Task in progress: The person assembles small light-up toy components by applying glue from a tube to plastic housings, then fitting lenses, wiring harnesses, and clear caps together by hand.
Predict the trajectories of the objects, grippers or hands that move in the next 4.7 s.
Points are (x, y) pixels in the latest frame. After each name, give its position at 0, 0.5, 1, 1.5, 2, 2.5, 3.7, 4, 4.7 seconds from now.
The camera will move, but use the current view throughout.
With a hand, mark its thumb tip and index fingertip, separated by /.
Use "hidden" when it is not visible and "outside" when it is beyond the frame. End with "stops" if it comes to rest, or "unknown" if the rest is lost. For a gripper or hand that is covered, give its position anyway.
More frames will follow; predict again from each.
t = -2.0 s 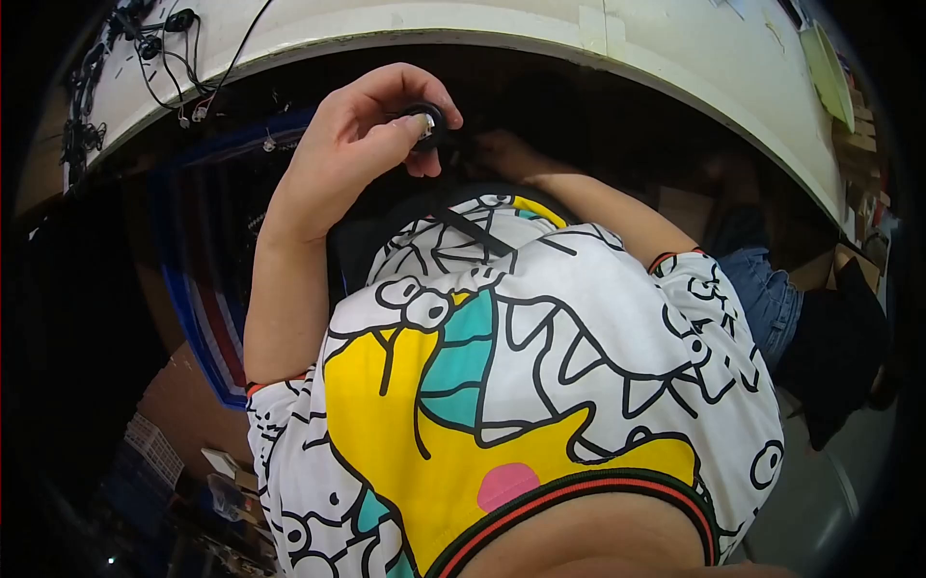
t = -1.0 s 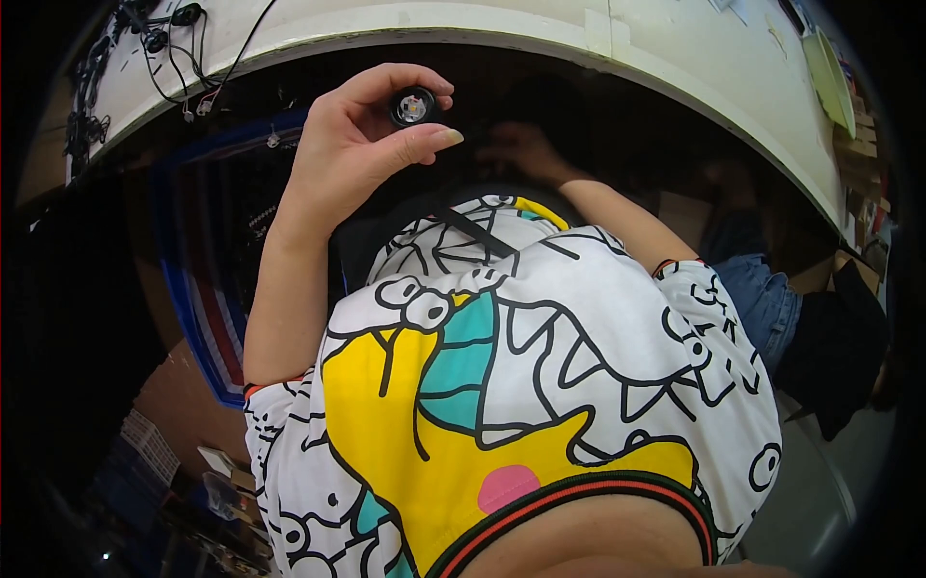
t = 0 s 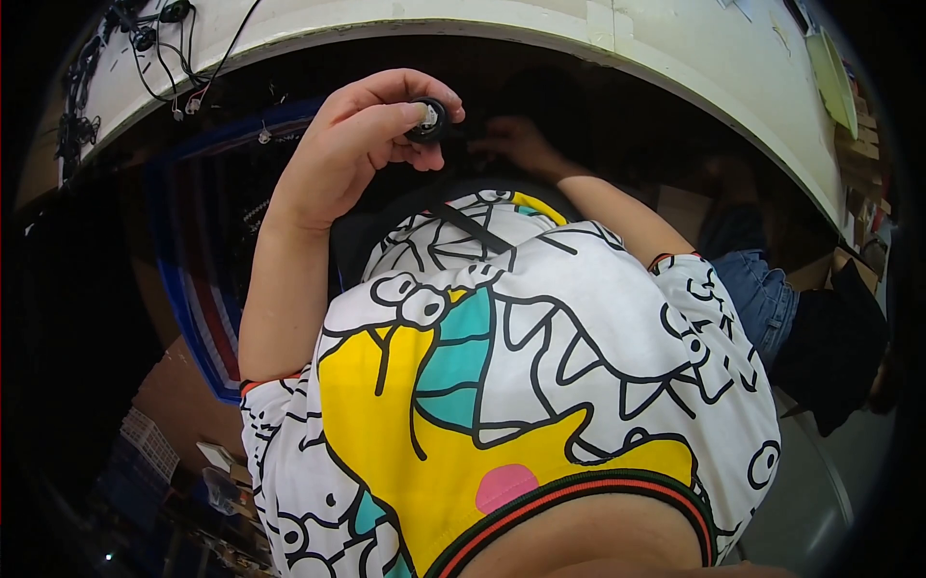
black gooseneck lamp with cord: (427, 121) (455, 111) (357, 64) (316, 58) (380, 41) (435, 53) (410, 73) (435, 70) (460, 76)
clear plastic lens: hidden hidden hidden outside outside (448, 31) (412, 63) (441, 59) hidden
black ring cap: hidden hidden outside outside outside outside outside outside (478, 56)
left hand: (418, 110)/(451, 99) (434, 119)/(477, 90) (354, 88)/(390, 44) (339, 73)/(346, 20) (390, 60)/(415, 27) (455, 75)/(462, 63) (425, 94)/(441, 72) (443, 92)/(461, 69) (473, 105)/(476, 82)
right hand: (474, 149)/(474, 145) (464, 144)/(463, 143) (528, 33)/(518, 22) outside outside (481, 41)/(456, 14) outside outside (505, 89)/(495, 38)

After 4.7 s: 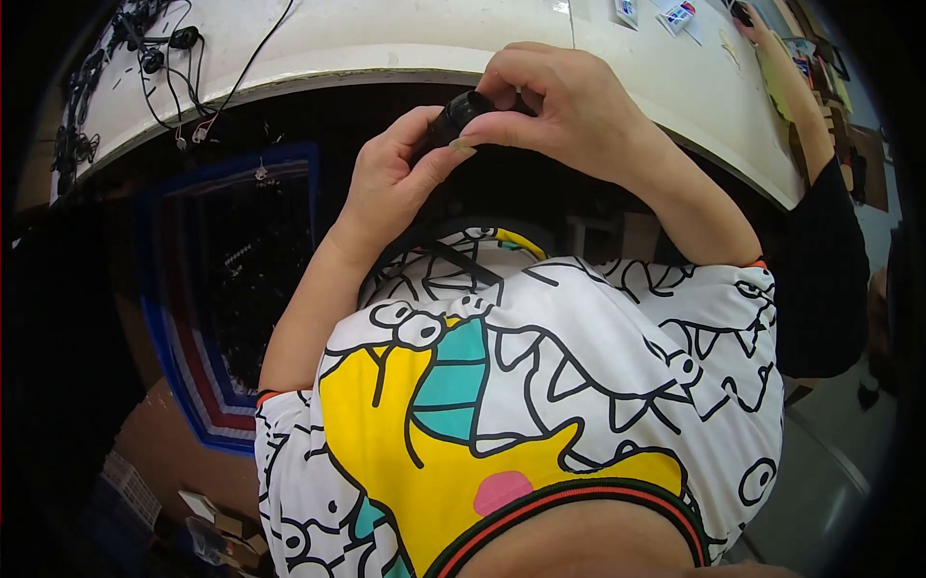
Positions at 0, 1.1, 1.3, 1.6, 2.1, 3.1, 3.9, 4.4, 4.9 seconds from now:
black gooseneck lamp with cord: (451, 123) (457, 130) (459, 131) (460, 129) (455, 116) (379, 74) (274, 69) (798, 80) (741, 42)
black ring cap: (472, 108) (475, 123) (477, 122) (477, 121) (472, 107) (387, 34) (164, 32) hidden hidden
left hand: (463, 150)/(466, 127) (467, 156)/(468, 132) (469, 155)/(471, 131) (468, 154)/(470, 130) (466, 148)/(470, 126) (395, 69)/(391, 57) (233, 40)/(253, 17) (432, 59)/(440, 30) (329, 65)/(339, 48)
right hand: (492, 135)/(484, 86) (491, 145)/(469, 96) (495, 146)/(479, 98) (493, 153)/(472, 95) (480, 138)/(501, 95) (409, 41)/(430, 6) (494, 98)/(469, 125) (740, 7)/(714, 16) (743, 54)/(747, 67)

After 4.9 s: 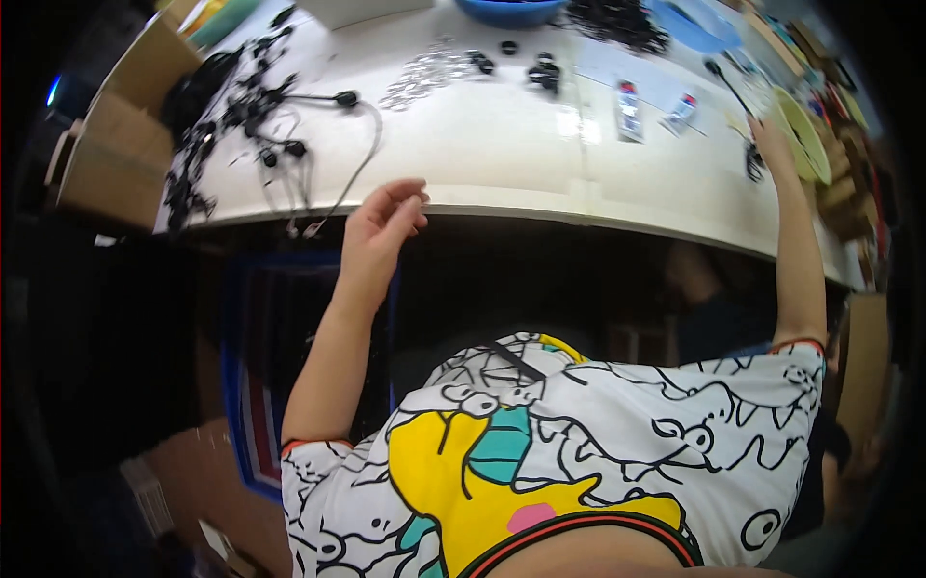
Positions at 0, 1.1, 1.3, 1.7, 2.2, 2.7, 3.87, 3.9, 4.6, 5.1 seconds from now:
black gooseneck lamp with cord: (744, 107) (727, 100) stops
black gooseneck lamp with wired LED: (310, 98) (311, 92) (312, 87) (354, 54) (384, 124) (462, 219) (435, 241) (442, 245) (491, 276) (482, 276)
left hand: (415, 201)/(420, 186) (306, 144)/(293, 135) (314, 150)/(300, 138) (276, 108)/(265, 100) (342, 121)/(337, 96) (452, 201)/(470, 183) (425, 237)/(447, 200) (443, 241)/(460, 206) (510, 278)/(509, 247) (423, 265)/(449, 250)
right hand: (749, 118)/(757, 130) (346, 113)/(355, 90) (344, 103)/(364, 95) (404, 81)/(420, 95) (444, 112)/(434, 81) (481, 302)/(480, 283) (467, 217)/(456, 198) (462, 217)/(450, 202) (503, 241)/(505, 236) (480, 263)/(483, 267)

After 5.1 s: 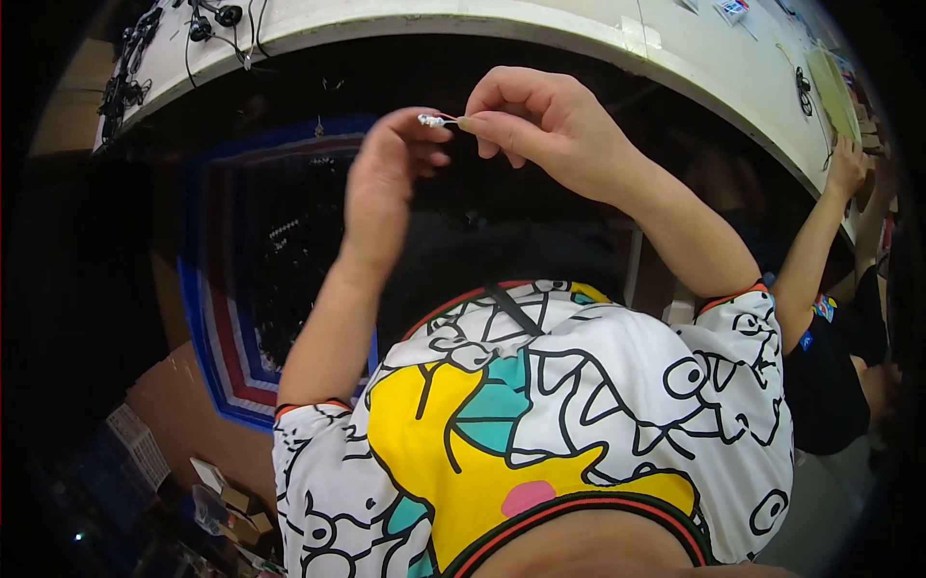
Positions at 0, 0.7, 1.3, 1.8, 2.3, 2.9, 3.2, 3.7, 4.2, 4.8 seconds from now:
black gooseneck lamp with wired LED: (485, 127) (458, 168) (476, 144) (480, 142) (488, 130) (526, 135) (501, 151) (389, 121) (396, 86) (433, 97)
large white glue tube: outside outside outside outside outside outside outside outside (657, 4) (566, 25)
left hand: (393, 127)/(430, 115) (426, 171)/(431, 162) (435, 131)/(446, 127) (455, 149)/(457, 139) (461, 123)/(466, 120) (472, 142)/(458, 103) (507, 168)/(507, 142) (413, 107)/(413, 118) (449, 88)/(442, 75) (497, 102)/(493, 86)
right hand: (475, 125)/(478, 133) (453, 167)/(464, 173) (488, 149)/(477, 132) (487, 147)/(479, 138) (509, 140)/(499, 127) (499, 93)/(476, 94) (526, 72)/(502, 75) (537, 110)/(515, 102) outside/(656, 0) (508, 72)/(502, 59)

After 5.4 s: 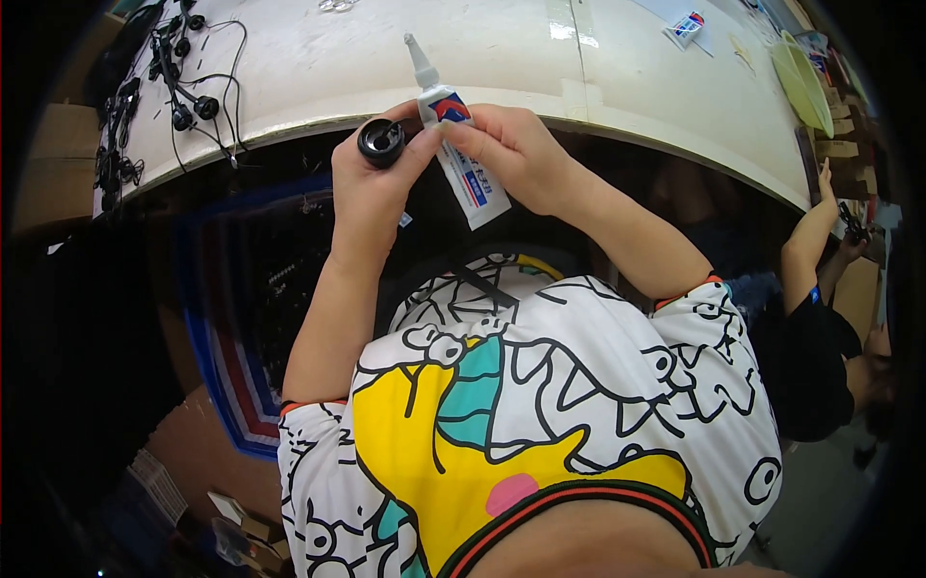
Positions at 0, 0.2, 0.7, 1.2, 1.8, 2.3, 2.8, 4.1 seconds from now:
black gooseneck lamp with wired LED: (380, 143) (374, 151) (390, 169) (398, 160) (394, 160) (408, 166) (417, 156) (369, 129)
large white glue tube: (463, 159) (453, 160) (476, 175) (484, 167) (594, 148) (561, 161) (561, 168) (637, 37)
left hand: (437, 136)/(429, 109) (435, 142)/(428, 121) (453, 164)/(445, 141) (464, 157)/(447, 122) (444, 158)/(424, 160) (461, 169)/(437, 164) (462, 165)/(437, 150) (393, 154)/(390, 95)
right hand: (453, 134)/(452, 151) (450, 142)/(456, 149) (453, 151)/(475, 154) (461, 138)/(477, 145) (537, 102)/(579, 158) (486, 132)/(531, 172) (472, 133)/(504, 181) (449, 237)/(438, 221)

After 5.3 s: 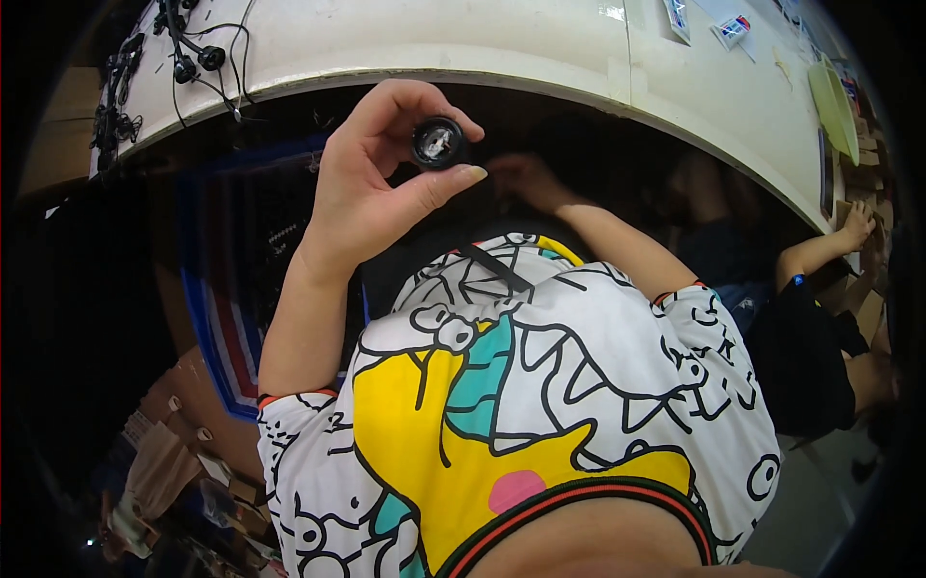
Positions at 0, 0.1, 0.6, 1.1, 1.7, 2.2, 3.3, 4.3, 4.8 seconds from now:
black gooseneck lamp with wired LED: (437, 143) (439, 144) (452, 155) (449, 160) (463, 166) (464, 166) (466, 162) (465, 167) (435, 99)
left hand: (467, 172)/(460, 109) (476, 174)/(470, 116) (448, 154)/(478, 140) (451, 163)/(473, 148) (455, 162)/(487, 150) (460, 162)/(487, 154) (467, 151)/(490, 148) (473, 163)/(491, 156) (450, 120)/(458, 81)
right hand: (488, 184)/(479, 176) (490, 183)/(480, 174) (495, 179)/(481, 169) (499, 171)/(484, 161) (495, 181)/(480, 173) (495, 181)/(481, 173) (497, 187)/(483, 177) (498, 191)/(485, 182) (521, 212)/(511, 198)

